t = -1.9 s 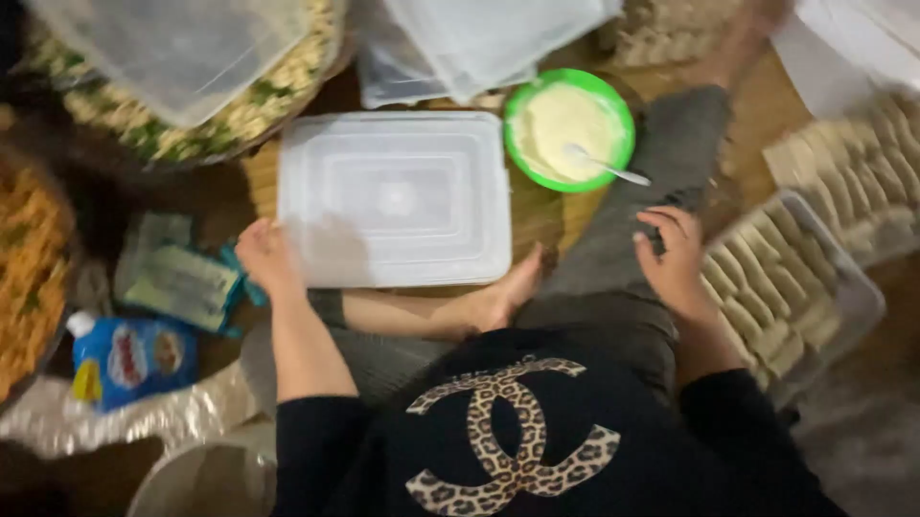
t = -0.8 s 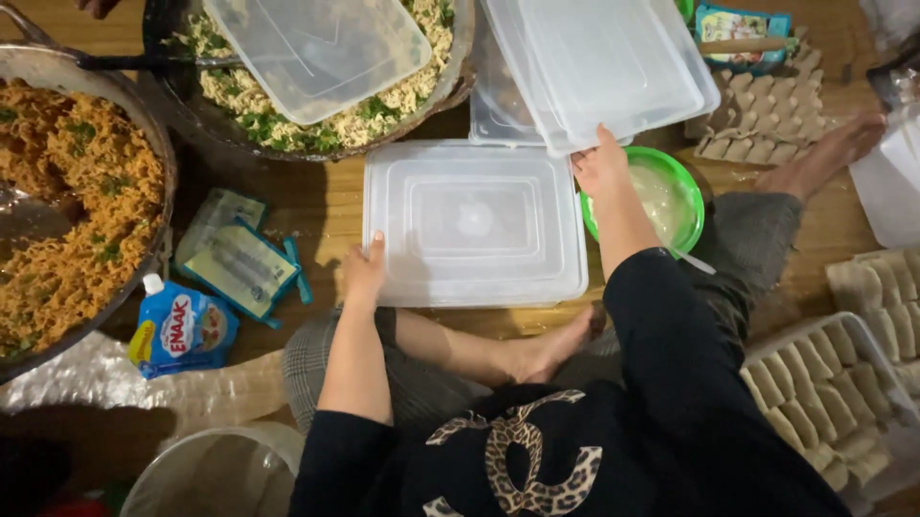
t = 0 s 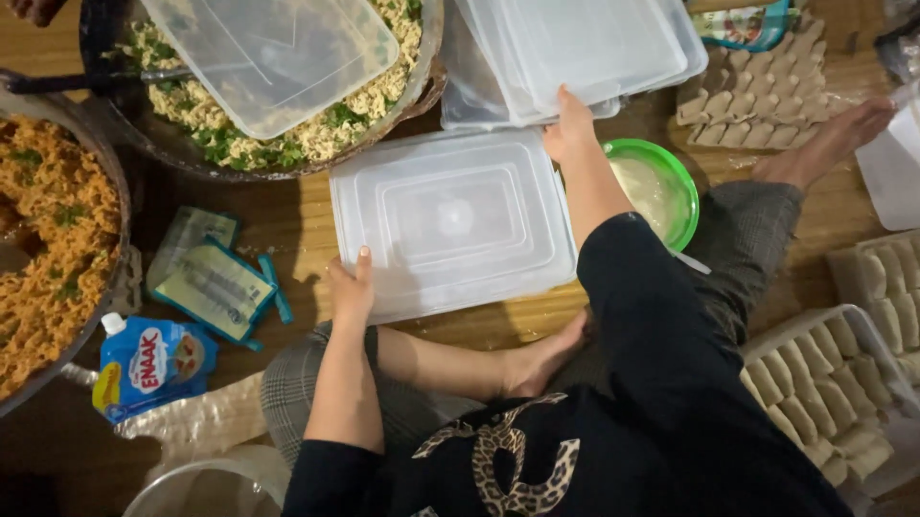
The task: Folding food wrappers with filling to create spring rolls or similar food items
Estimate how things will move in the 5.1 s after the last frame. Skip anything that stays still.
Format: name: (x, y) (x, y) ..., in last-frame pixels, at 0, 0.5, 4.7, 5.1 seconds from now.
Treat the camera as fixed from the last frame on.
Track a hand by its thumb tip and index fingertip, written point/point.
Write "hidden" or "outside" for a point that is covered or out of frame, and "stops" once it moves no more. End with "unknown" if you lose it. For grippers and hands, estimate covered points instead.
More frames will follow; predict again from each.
lidded translucent plastic box: (453, 221) (442, 208) (424, 212) (424, 212)
stack of translucent plastic lids: (582, 43) (567, 27) (547, 69) (547, 69)
right hand: (563, 86)/(556, 93) (536, 45)/(518, 71) outside (862, 351)/(855, 339)

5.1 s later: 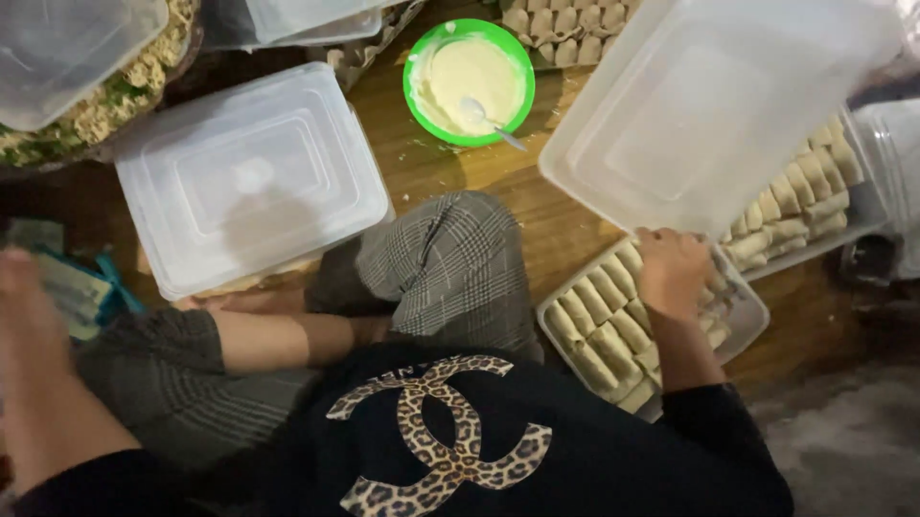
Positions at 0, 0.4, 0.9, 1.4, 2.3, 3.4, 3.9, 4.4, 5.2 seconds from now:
empty clear plastic container: (704, 115) (604, 159) (580, 174) (578, 159) (581, 142) (562, 167) stops
right hand: (651, 244)/(644, 234) (561, 262)/(561, 260) (538, 269)/(532, 259) (528, 258)/(530, 244) (531, 235)/(530, 235) (500, 189)/(513, 149) (347, 54)/(352, 48) (208, 82)/(195, 55) (225, 212)/(219, 204)

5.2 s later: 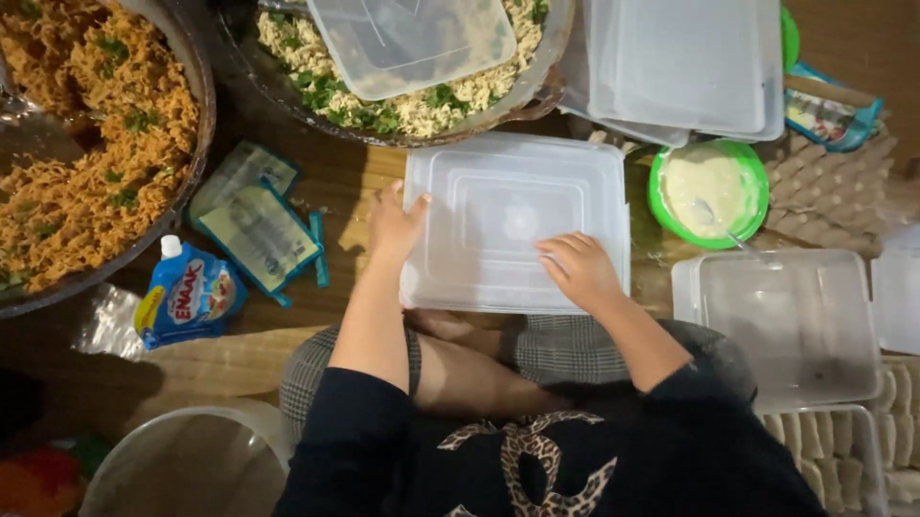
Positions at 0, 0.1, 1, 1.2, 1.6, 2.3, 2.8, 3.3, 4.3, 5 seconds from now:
left hand: (429, 200)/(401, 188) (428, 200)/(399, 185) (397, 191)/(333, 176) (395, 186)/(321, 177) (397, 181)/(327, 172) (393, 186)/(344, 179) (396, 192)/(357, 186) (399, 183)/(358, 176) (403, 171)/(377, 165) (386, 163)/(450, 157)
right hand: (539, 258)/(536, 248) (559, 256)/(558, 244) (572, 251)/(573, 221) (565, 253)/(565, 225) (596, 203)/(634, 149) (645, 230)/(672, 184) (628, 250)/(625, 220) (607, 221)/(600, 201) unknown

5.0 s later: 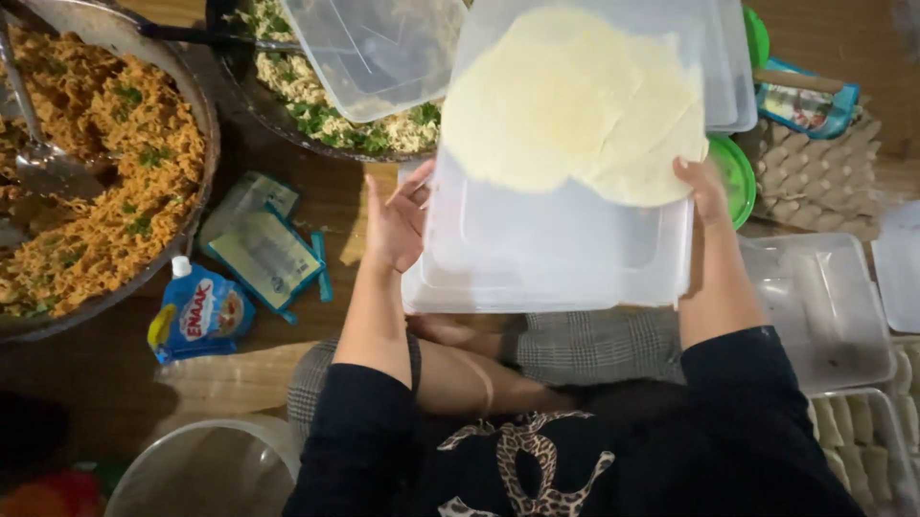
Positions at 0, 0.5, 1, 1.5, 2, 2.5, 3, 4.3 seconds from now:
plastic lid with stacked wrappers: (572, 136) (538, 171) (538, 171) (557, 166) (673, 92) (659, 102) (667, 130) (667, 130)
single spring roll wrapper: (525, 108) (523, 157) (514, 164) (537, 172) (631, 98) (617, 123) (632, 193) (529, 257)
left hand: (371, 175)/(431, 166) (489, 221)/(464, 182) (494, 222)/(472, 187) (521, 222)/(500, 188) (642, 144)/(612, 118) (622, 143)/(615, 134) (579, 186)/(579, 179) (518, 226)/(510, 224)
right hand: (658, 154)/(651, 154) (621, 133)/(651, 103) (509, 161)/(534, 123) (563, 139)/(566, 137) (644, 75)/(644, 68) (629, 110)/(627, 112) (670, 147)/(663, 153) (570, 227)/(569, 222)

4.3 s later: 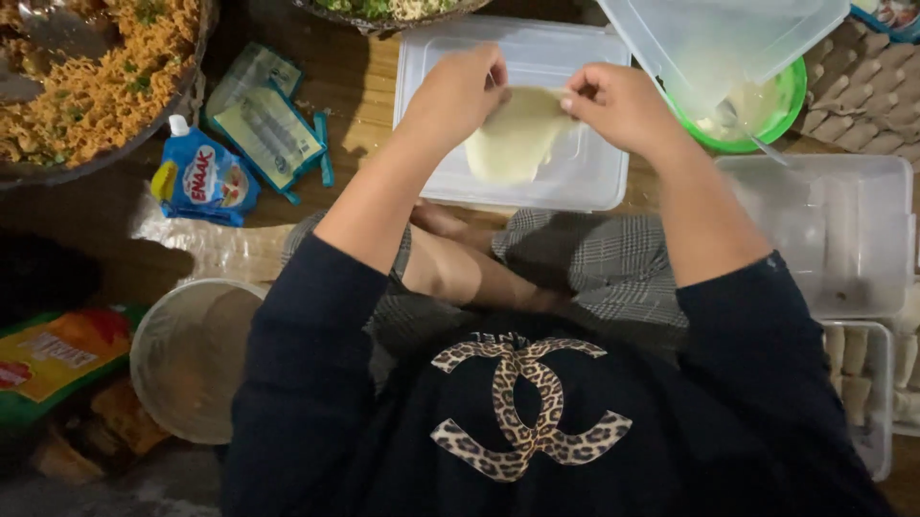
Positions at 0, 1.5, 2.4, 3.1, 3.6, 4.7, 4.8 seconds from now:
single spring roll wrapper: (517, 134) (387, 67) (394, 60) (449, 72) (487, 74) (479, 87) (476, 86)
pinch of noodle filling: hidden hidden outside (461, 83) (495, 90) (487, 85) (484, 89)
left hand: (506, 95)/(498, 92) (453, 99)/(452, 90) (451, 92)/(450, 85) (487, 129)/(487, 117) (505, 155)/(505, 133) (513, 157)/(509, 142) (515, 155)/(511, 144)
right hand: (566, 103)/(566, 98) outside outside (517, 152)/(508, 127) (523, 149)/(524, 140) (541, 132)/(538, 119) (533, 137)/(531, 125)

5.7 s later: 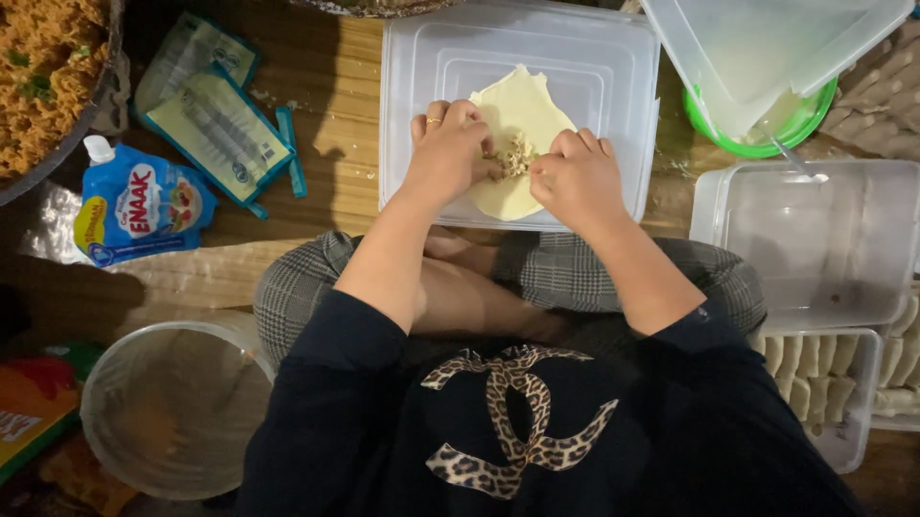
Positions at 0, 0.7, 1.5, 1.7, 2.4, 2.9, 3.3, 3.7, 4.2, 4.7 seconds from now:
pinch of noodle filling: (513, 158) (526, 165) (531, 168) (525, 167) (524, 163) (516, 169) (516, 169) (516, 169) (518, 161) (524, 159)
left hand: (500, 173)/(485, 155) (518, 171)/(516, 161) (519, 168)/(518, 165) (507, 163)/(509, 154) (507, 166)/(524, 169) (479, 136)/(482, 139) (474, 137)/(474, 136) (475, 139)/(465, 149) (499, 181)/(490, 147) (498, 150)/(493, 141)
right hand: (535, 172)/(542, 173) (540, 170)/(537, 164) (545, 166)/(537, 161) (542, 169)/(541, 159) (554, 16)/(556, 13) (488, 106)/(501, 54) (488, 226)/(463, 185) (599, 194)/(571, 158) (534, 178)/(537, 148) (747, 110)/(716, 114)

